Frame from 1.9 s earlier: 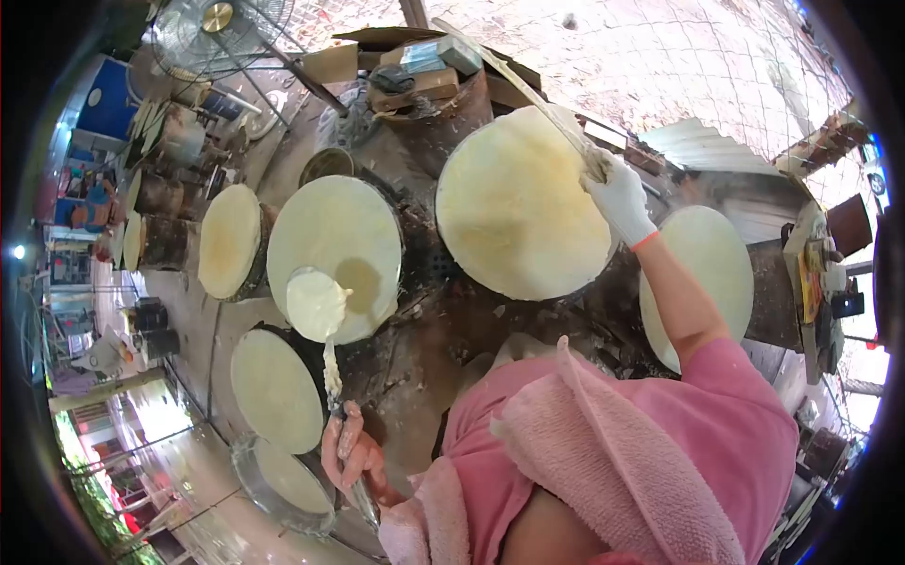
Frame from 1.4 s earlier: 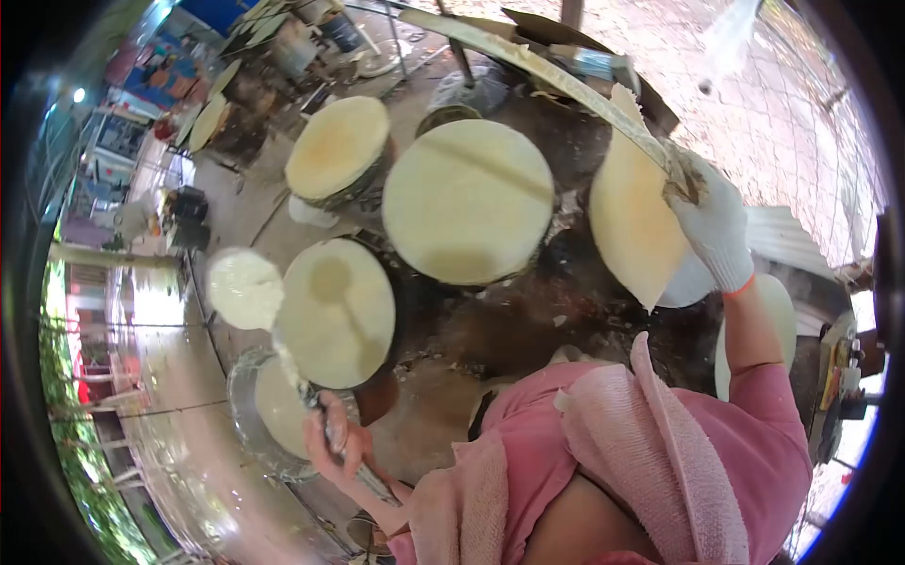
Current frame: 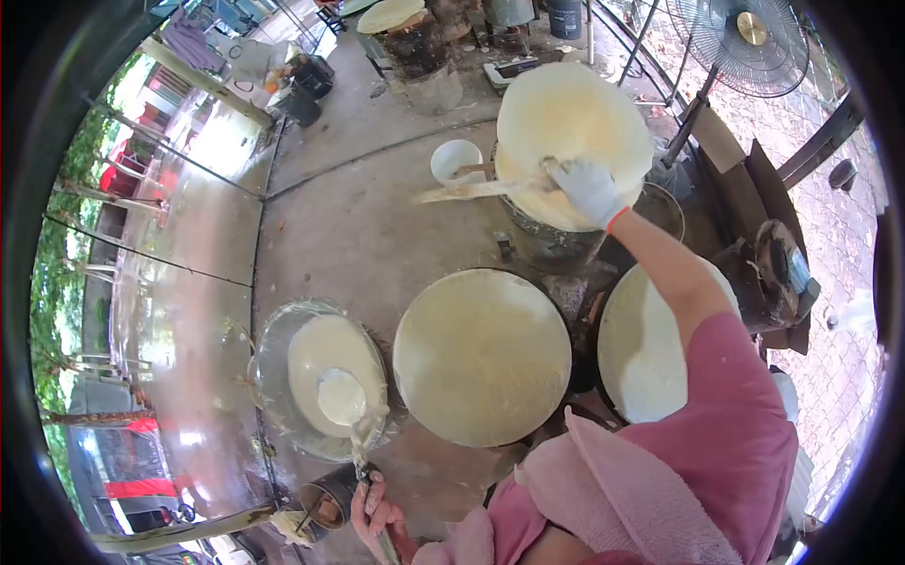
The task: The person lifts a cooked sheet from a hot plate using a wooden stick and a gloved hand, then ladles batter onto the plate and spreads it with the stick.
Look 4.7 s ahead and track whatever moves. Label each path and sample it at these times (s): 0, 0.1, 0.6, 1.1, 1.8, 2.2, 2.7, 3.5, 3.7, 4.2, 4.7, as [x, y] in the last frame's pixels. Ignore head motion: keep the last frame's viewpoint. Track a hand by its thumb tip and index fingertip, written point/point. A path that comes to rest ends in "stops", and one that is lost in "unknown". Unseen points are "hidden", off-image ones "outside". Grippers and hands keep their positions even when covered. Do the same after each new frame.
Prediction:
metal ladle: [359, 449] [358, 451] [293, 442] [317, 419] [348, 431] [326, 487] [242, 461] [664, 552] [754, 527] [767, 450] [777, 432]
long flat wooden stick: [484, 189] [488, 201] [499, 207] [470, 407] [417, 461] [392, 506] [451, 476] [667, 544] [719, 539] [763, 497] [766, 478]
thin round cooked sheet: [573, 141] [569, 156] [570, 164] stops
left hand: [355, 490]/[370, 478] [370, 501]/[370, 484] [312, 464]/[327, 464] [322, 435]/[330, 438] [349, 438]/[351, 450] [324, 489]/[329, 492] [240, 461]/[249, 463] [647, 555]/[640, 564] [747, 531]/[734, 538] [760, 461]/[756, 455] [767, 446]/[762, 440]
right hand: [568, 182]/[555, 166] [564, 200]/[553, 183] [558, 223]/[550, 199] [479, 456]/[480, 438] [438, 512]/[447, 497] [429, 548]/[430, 536] [480, 528]/[484, 514] outside outside/[685, 562] [729, 531]/[734, 524] [741, 501]/[740, 496]

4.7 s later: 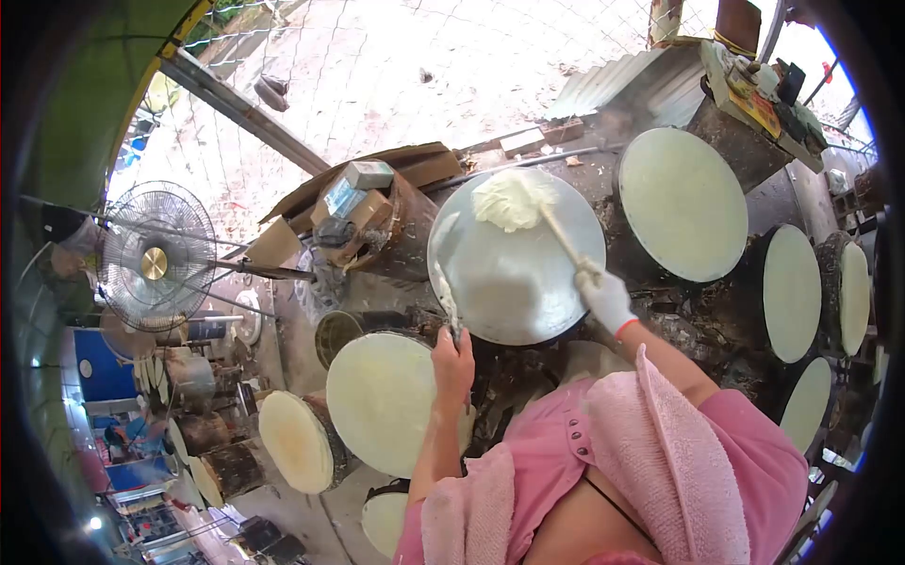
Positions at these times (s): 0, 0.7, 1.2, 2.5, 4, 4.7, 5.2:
metal ladle: [450, 308] [433, 360] [463, 371] [476, 355] [509, 433] [526, 415] [536, 394]
long flat wooden stick: [557, 227] [540, 201] [499, 228] [519, 265] [562, 304] [543, 207] [601, 220]
left hand: [463, 328]/[458, 334] [461, 385]/[461, 391] [493, 390]/[500, 399] [496, 384]/[488, 391] [542, 450]/[543, 449] [561, 434]/[562, 434] [567, 413]/[570, 417]
right hand: [582, 276]/[581, 269] [591, 239]/[585, 234] [568, 236]/[561, 236] [577, 233]/[565, 238] [608, 319]/[611, 314] [602, 233]/[606, 205] [632, 267]/[623, 258]

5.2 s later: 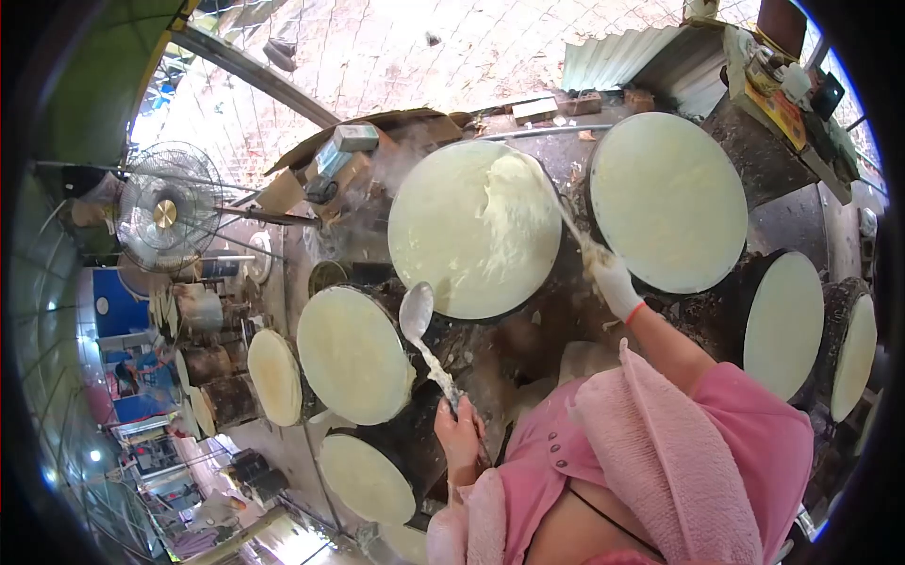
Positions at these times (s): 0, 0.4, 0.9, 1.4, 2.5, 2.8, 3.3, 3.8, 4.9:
metal ladle: [437, 370] [438, 244] [458, 287] [429, 324] [343, 528] [346, 534] [360, 562] outside outside
long flat wooden stick: [559, 205] [537, 222] [538, 259] [543, 207] [405, 324] [362, 305] [291, 325] [258, 421] [191, 447]
thin round cooked sheet: [353, 355] [353, 355] [353, 355] [353, 355] [353, 355] [353, 355] [355, 358] [316, 407] [221, 415]
left hand: [464, 396]/[467, 401] [449, 255]/[456, 264] [465, 290]/[473, 299] [427, 364]/[443, 370] [353, 544]/[356, 535] [360, 555]/[355, 545] outside outside outside
right hand: [585, 260]/[579, 249] [591, 265]/[582, 265] [573, 300]/[565, 290] [586, 258]/[578, 256] [474, 345]/[468, 327] [421, 302]/[416, 289] [335, 310]/[313, 292] [295, 397]/[275, 385] [182, 415]/[177, 413]

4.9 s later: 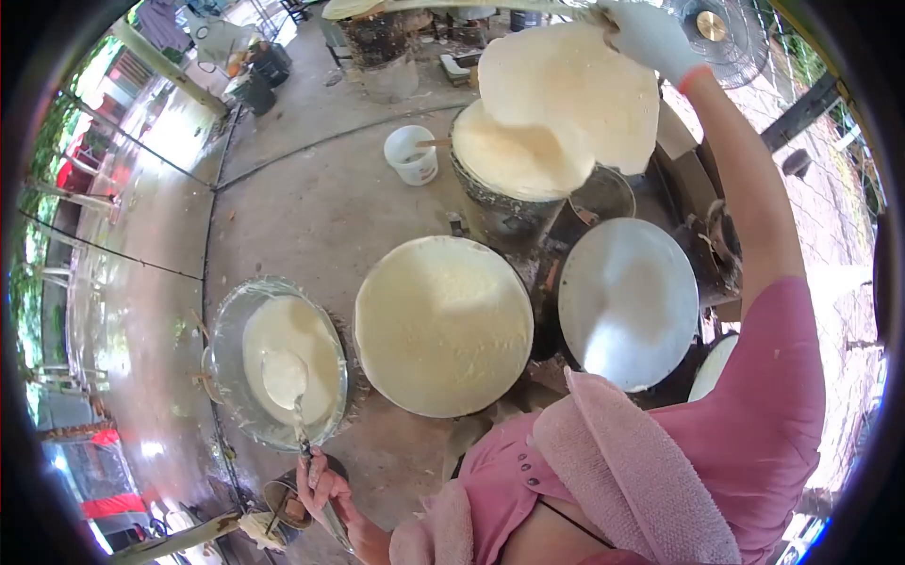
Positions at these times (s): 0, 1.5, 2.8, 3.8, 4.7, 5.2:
metal ladle: [300, 428] [304, 395] [434, 388] [624, 257] [548, 340] [552, 361]
long flat wooden stick: [495, 4] [439, 165] [599, 359] [670, 315] [680, 277] [652, 276]
thin round cooked sheet: [573, 96] [524, 139] stops
left hand: [296, 464]/[310, 452] [313, 452]/[312, 434] [405, 411]/[423, 417] [629, 296]/[621, 300] [554, 378]/[548, 388] [561, 394]/[556, 406]
right hand: [613, 31]/[605, 15] [508, 163]/[503, 152] [596, 441]/[607, 419] [664, 363]/[655, 360] [694, 338]/[690, 327] [686, 317]/[679, 306]

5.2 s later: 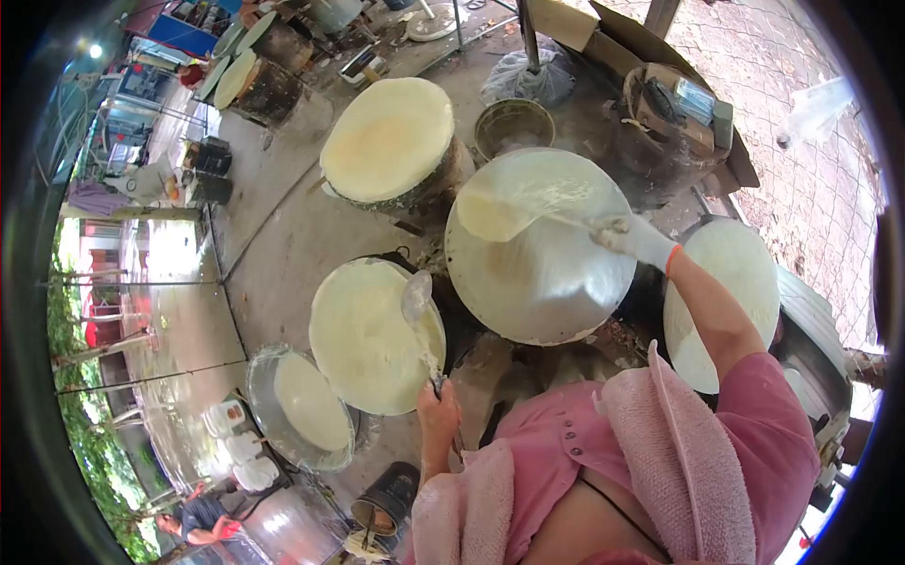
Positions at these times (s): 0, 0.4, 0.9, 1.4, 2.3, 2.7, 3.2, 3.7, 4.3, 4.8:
metal ladle: [428, 353] [425, 343] [449, 315] [484, 371] [431, 414] [469, 425] [479, 421] [486, 406] [485, 398] [500, 290]
long flat wooden stick: [537, 212] [533, 225] [519, 253] [547, 299] [584, 271] [612, 252] [581, 179] [620, 281] [610, 255] [588, 303]
left hand: [449, 381]/[448, 393] [440, 371]/[440, 376] [454, 357]/[446, 358] [475, 406]/[471, 401] [451, 441]/[451, 447] [489, 447]/[490, 454] [498, 445]/[500, 452] [506, 432]/[505, 441] [506, 426]/[506, 436] [512, 303]/[514, 311]
right hand: [602, 238]/[592, 229] [593, 230]/[580, 222] [596, 257]/[583, 253] [567, 365]/[560, 371] [607, 336]/[610, 340] [642, 310]/[646, 316] [631, 219]/[645, 193] [642, 334]/[633, 336] [648, 312]/[641, 301] [650, 346]/[644, 331]

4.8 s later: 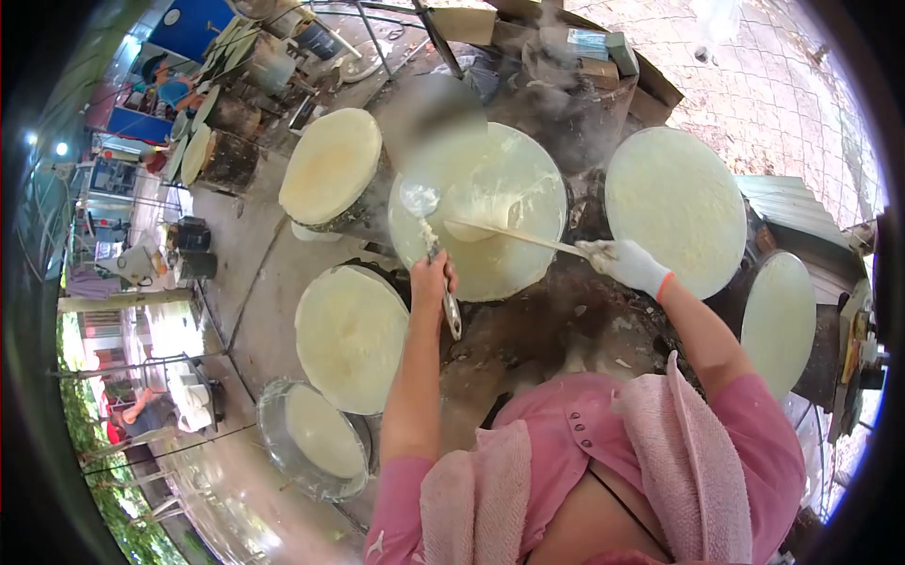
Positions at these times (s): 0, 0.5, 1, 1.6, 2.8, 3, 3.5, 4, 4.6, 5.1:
metal ladle: [430, 243] [469, 295] [400, 343] [314, 465] [315, 510] [306, 505] [298, 476] [300, 477] [295, 465] [304, 475]
long flat wooden stick: [520, 236] [530, 233] [527, 289] [426, 298] [243, 337] [219, 311] [201, 131] [285, 240] [258, 216] [288, 240]
thin round cooked sheet: [352, 339] [352, 339] [352, 339] [352, 339] [320, 365] [300, 372] [251, 187] [301, 184] [282, 194] [308, 179]
left hand: [443, 251]/[449, 259] [487, 297]/[489, 299] [405, 384]/[421, 387] [322, 478]/[332, 474] [323, 523]/[325, 516] [313, 515]/[316, 510] [307, 492]/[308, 484] [303, 490]/[314, 482] [301, 479]/[308, 478] [315, 492]/[320, 486]
right hand: [598, 255]/[588, 246] [571, 297]/[569, 292] [559, 306]/[552, 298] [498, 325]/[495, 304] [299, 348]/[293, 331] [265, 338]/[263, 324] [228, 126]/[228, 111] [302, 198]/[294, 196] [273, 174]/[266, 171] [317, 199]/[309, 197]

